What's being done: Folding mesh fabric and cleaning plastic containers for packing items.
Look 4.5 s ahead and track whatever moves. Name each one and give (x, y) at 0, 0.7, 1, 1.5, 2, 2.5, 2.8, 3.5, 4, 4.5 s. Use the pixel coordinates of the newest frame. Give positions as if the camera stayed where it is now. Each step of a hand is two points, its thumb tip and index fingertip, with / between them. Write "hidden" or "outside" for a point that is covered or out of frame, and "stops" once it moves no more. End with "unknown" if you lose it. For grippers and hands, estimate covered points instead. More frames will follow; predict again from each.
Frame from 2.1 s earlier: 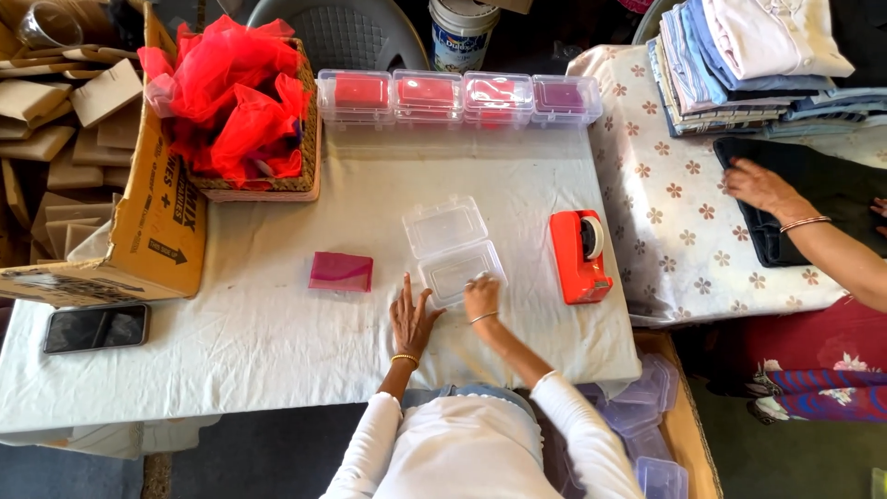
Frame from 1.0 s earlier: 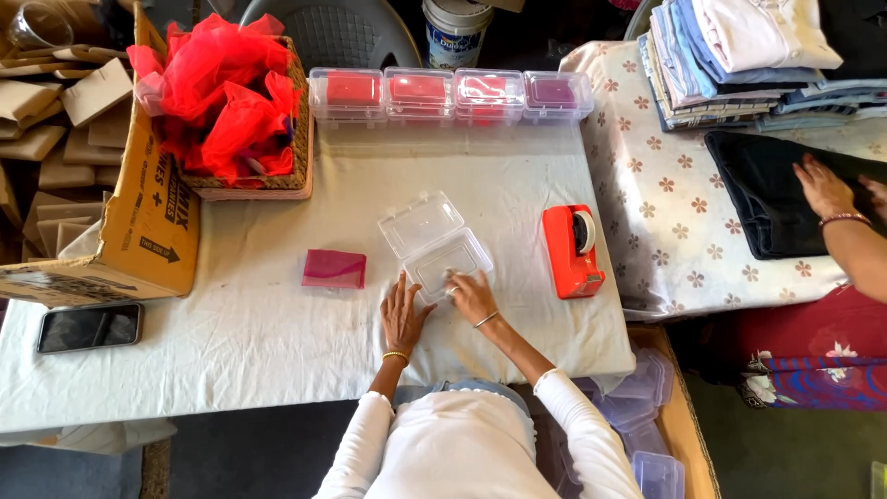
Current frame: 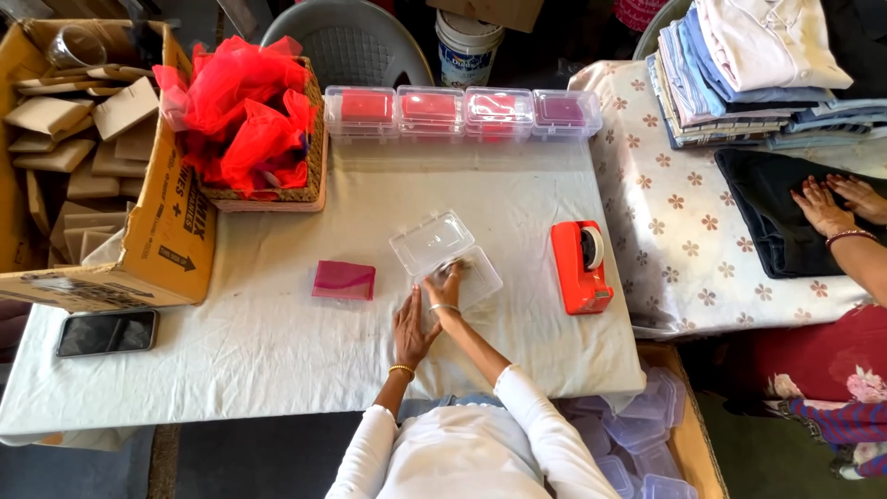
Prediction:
clear hinged plastic container: (445, 261) (451, 261) (452, 261) (460, 264) (462, 265) (457, 261) (463, 264) (470, 268) (454, 258) (453, 257)
small grey-white wiping cloth: (449, 270) (438, 274) (467, 267) (447, 278) (442, 302) (433, 295) (439, 277) (437, 305) stops
left hand: (445, 320)/(415, 286) (445, 319)/(431, 295) (446, 319)/(435, 302) (446, 318)/(431, 293) (444, 317)/(418, 287) (437, 316)/(413, 288) (440, 315)/(418, 286) (439, 313)/(427, 288) (439, 313)/(422, 289) (439, 315)/(419, 284)
right hand: (424, 277)/(449, 259) (425, 275)/(437, 265) (467, 256)/(475, 253) (448, 263)/(460, 259) (435, 309)/(438, 302) (425, 304)/(428, 289) (441, 276)/(445, 267) (437, 307)/(441, 299) stops

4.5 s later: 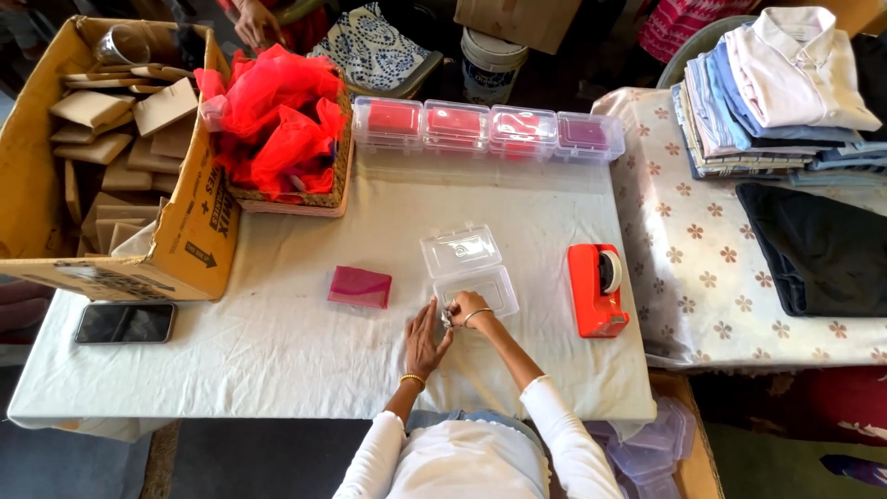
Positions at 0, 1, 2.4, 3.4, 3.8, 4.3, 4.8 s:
clear hinged plastic container: (468, 273) (474, 274) (459, 275) (428, 260) (436, 254) (448, 264) (445, 263)
small grey-white wiping cloth: (448, 316) (451, 309) (484, 282) (447, 294) (451, 302) (454, 295) (475, 282)
left hand: (451, 330)/(434, 298) (454, 328)/(439, 298) (450, 292)/(450, 292) (414, 278)/(419, 268) (434, 282)/(439, 275) (436, 284)/(443, 275) (432, 287)/(441, 283)
right hand: (450, 320)/(451, 314) (448, 301)/(453, 300) (485, 287)/(494, 283) (452, 292)/(463, 274) (439, 306)/(447, 288) (447, 301)/(455, 285) (463, 287)/(482, 268)

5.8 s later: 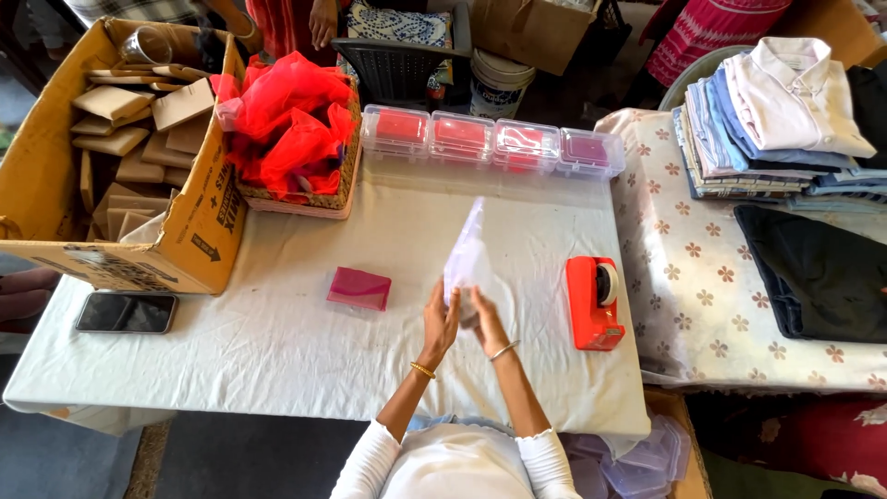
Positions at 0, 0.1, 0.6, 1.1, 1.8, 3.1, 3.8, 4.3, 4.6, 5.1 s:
clear hinged plastic container: (467, 263) (455, 258) (464, 263) (467, 268) (450, 263) (461, 262) (471, 261) (472, 257) (457, 249) (466, 259)
small grey-white wiping cloth: (468, 309) (461, 305) (475, 296) (485, 289) (454, 295) (469, 305) (475, 311) (467, 305) (451, 318) (450, 323)
left hand: (451, 286)/(450, 274) (447, 281)/(445, 269) (451, 285)/(456, 275) (450, 287)/(459, 279) (433, 278)/(444, 272) (440, 278)/(442, 293) (451, 282)/(457, 285) (452, 278)/(457, 282) (438, 271)/(444, 272) (444, 278)/(449, 276)
right hand: (474, 288)/(454, 294) (471, 290)/(450, 293) (501, 281)/(476, 279) (519, 281)/(488, 272) (460, 299)/(456, 286) (472, 309)/(469, 301) (464, 311)/(467, 308) (462, 304)/(468, 296) (442, 320)/(443, 305) (438, 327)/(438, 314)

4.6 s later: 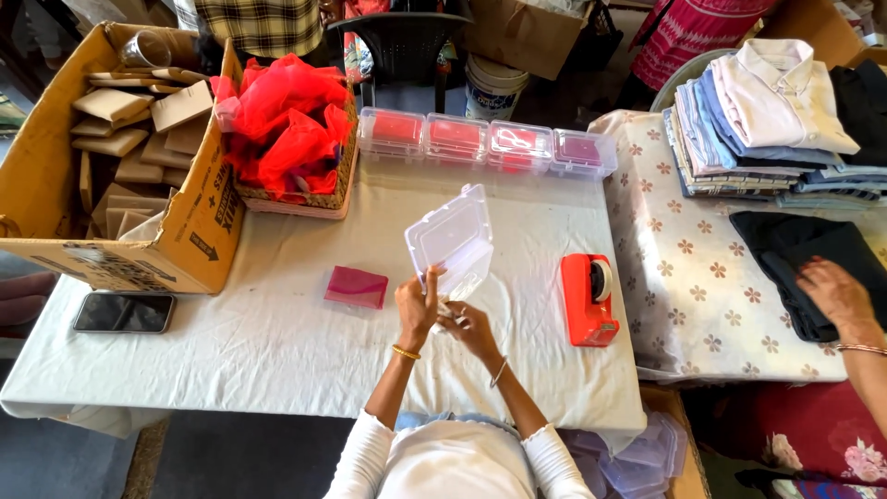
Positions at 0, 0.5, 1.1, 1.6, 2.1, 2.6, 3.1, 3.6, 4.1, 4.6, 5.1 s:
small grey-white wiping cloth: (448, 317) (446, 323) (456, 310) (450, 331) (448, 292) (460, 295) (457, 308) (456, 311) (475, 293) (450, 308) (474, 279)
right hand: (439, 319)/(440, 305) (435, 327)/(435, 314) (459, 311)/(458, 301) (439, 326)/(441, 319) (446, 313)/(446, 302) (449, 308)/(457, 287) (445, 314)/(447, 295) (441, 314)/(446, 299) (469, 303)/(469, 287) (449, 318)/(448, 311) (469, 290)/(467, 281)

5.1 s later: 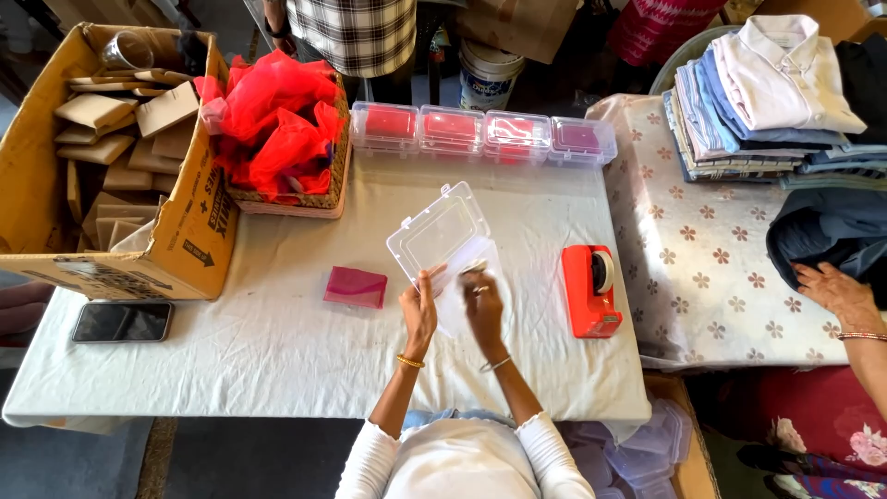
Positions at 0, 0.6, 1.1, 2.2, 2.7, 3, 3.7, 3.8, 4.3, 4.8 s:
clear hinged plastic container: (448, 254) (447, 258) (445, 251) (464, 264) (471, 262) (458, 249) (457, 250) (456, 250) (454, 240) (474, 259)
small grey-white wiping cloth: (473, 273) (478, 285) (449, 310) (492, 289) (484, 291) (461, 312) (453, 322) (450, 322) (454, 306) (491, 292)
left hand: (426, 269)/(443, 265) (422, 275)/(437, 271) (422, 278)/(434, 270) (444, 281)/(454, 285) (450, 282)/(458, 286) (439, 277)/(448, 274) (437, 270)/(445, 271) (434, 271)/(444, 273) (432, 267)/(444, 262) (457, 295)/(463, 288)
right hand: (468, 284)/(466, 275) (482, 287)/(479, 275) (446, 307)/(451, 299) (493, 283)/(498, 275) (490, 286)/(493, 279) (450, 311)/(452, 301) (443, 322)/(443, 314) (440, 319)/(438, 310) (448, 313)/(447, 300) (492, 285)/(492, 280)

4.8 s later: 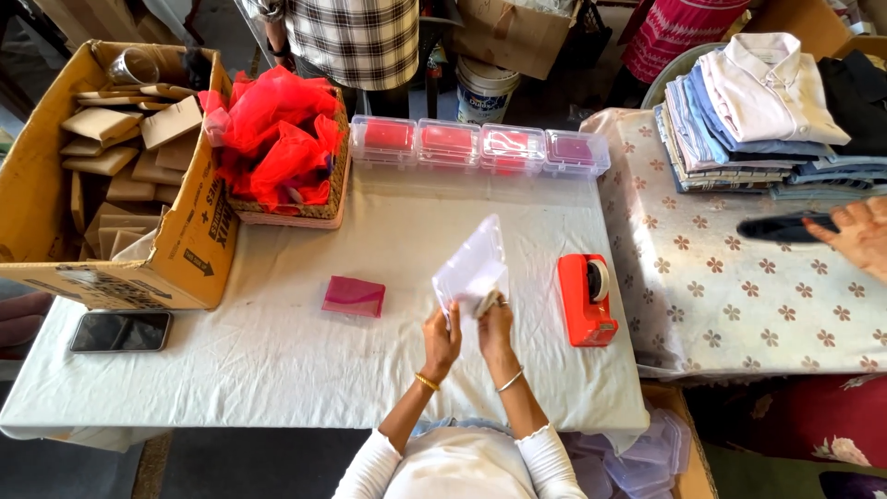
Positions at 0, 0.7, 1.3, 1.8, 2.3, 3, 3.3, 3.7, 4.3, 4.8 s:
clear hinged plastic container: (471, 269) (481, 278) (476, 279) (451, 261) (447, 263) (444, 265) (441, 261) (444, 266) (448, 258) (460, 264)
small grey-white wiping cloth: (488, 302) (491, 286) (477, 286) (453, 296) (467, 292) (468, 285) (451, 318) (468, 298) (446, 315) (459, 298)
left hand: (454, 304)/(460, 298) (463, 314)/(463, 295) (454, 318)/(459, 291) (422, 276)/(436, 266) (421, 272)/(437, 268) (423, 274)/(437, 269) (421, 278)/(433, 272) (418, 280)/(434, 273) (420, 275)/(436, 268) (434, 278)/(448, 271)
right hand: (489, 295)/(489, 290) (501, 275)/(487, 271) (517, 275)/(476, 268) (451, 305)/(449, 294) (463, 288)/(470, 273) (468, 289)/(474, 276) (452, 311)/(458, 302) (467, 300)/(469, 288) (443, 327)/(437, 312) (452, 309)/(452, 297)

